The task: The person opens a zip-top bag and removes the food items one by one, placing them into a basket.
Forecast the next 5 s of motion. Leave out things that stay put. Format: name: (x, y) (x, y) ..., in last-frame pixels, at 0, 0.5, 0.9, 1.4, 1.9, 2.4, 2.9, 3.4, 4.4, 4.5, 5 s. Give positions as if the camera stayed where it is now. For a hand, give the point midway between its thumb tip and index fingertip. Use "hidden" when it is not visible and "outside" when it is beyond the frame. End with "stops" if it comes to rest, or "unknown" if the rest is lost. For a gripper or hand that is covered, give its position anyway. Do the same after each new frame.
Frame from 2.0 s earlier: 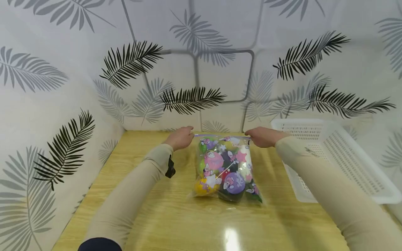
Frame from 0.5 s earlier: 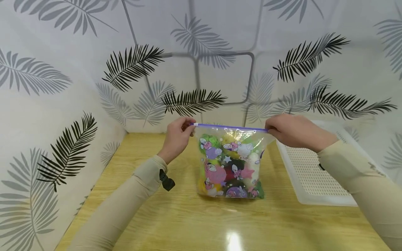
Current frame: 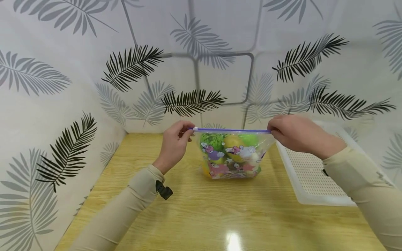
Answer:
yellow toy potato: (233, 142) (237, 150) (237, 150) (237, 151) (237, 151) (233, 150) (232, 149) (232, 148) (236, 147) (237, 147) hidden
green toy cabbage: (212, 142) (215, 145) (215, 146) (215, 146) (216, 147) (214, 145) (212, 145) (212, 145) (216, 146) (217, 146) (217, 151)
left hand: (196, 128) (202, 131) (205, 133) (204, 133) (202, 133) (197, 131) (195, 131) (211, 149) (224, 157) (224, 156) (221, 155)
right hand: (265, 133) (232, 135) (207, 134) (214, 136) (236, 140) (261, 140) (273, 137) (270, 136) (238, 137) (235, 136) (234, 142)

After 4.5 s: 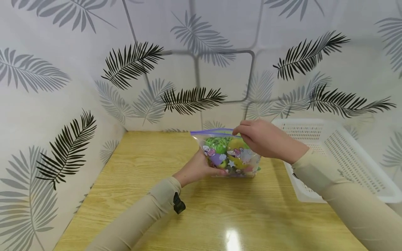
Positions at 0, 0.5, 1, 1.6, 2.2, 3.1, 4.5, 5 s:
yellow toy potato: (237, 145) hidden hidden (237, 147) (239, 134) (311, 143) hidden (312, 156)
left hand: (224, 154) (221, 153) (224, 156) (222, 155) (225, 160) stops
right hand: (235, 134) (234, 140) (233, 141) (230, 147) (236, 132) (301, 134) (245, 128) (228, 141)

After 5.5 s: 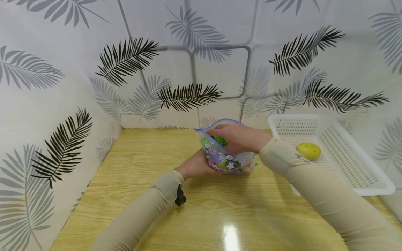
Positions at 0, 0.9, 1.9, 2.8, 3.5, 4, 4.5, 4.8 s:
green toy cabbage: (219, 139) (236, 128) (305, 164) (312, 180) stops
right hand: (214, 139) (239, 130) (300, 161) (291, 158) (235, 133) (232, 140) stops

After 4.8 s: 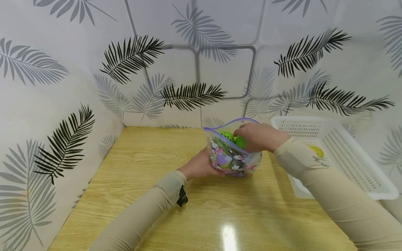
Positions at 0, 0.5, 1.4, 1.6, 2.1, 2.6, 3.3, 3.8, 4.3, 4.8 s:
green toy cabbage: (241, 142) (244, 143) (246, 138) (258, 131) (306, 140) (306, 166) stops
right hand: (238, 142) (240, 139) (244, 135) (254, 128) (297, 135) (295, 158) (281, 145) (248, 134) (232, 141) (229, 142)

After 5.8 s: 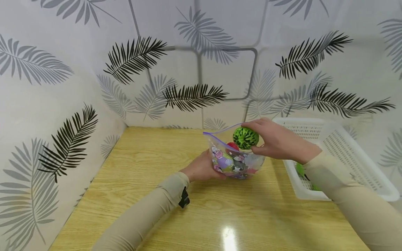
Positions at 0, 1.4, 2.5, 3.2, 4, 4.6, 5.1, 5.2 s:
striped green toy watermelon: (246, 137) (312, 180) (309, 183) stops
white toy radish with green leaves: (252, 160) (254, 159) (254, 160) hidden hidden (254, 155) (265, 138) (270, 134)
right hand: (245, 136) (299, 174) (240, 137) (245, 151) (251, 157) (249, 150) (263, 124) (269, 119)

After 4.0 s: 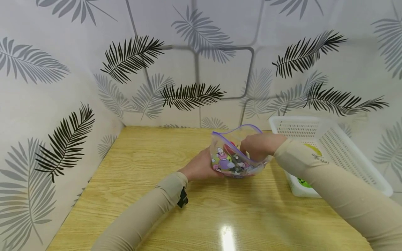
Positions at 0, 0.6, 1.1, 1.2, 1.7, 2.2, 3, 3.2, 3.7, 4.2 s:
white toy radish with green leaves: hidden (251, 153) (262, 136) (266, 132) (298, 118) (319, 110) (292, 155) stops
right hand: (249, 156) (246, 148) (260, 123) (266, 118) (305, 105) (324, 102) (285, 151) (282, 146) (243, 138) (232, 151)

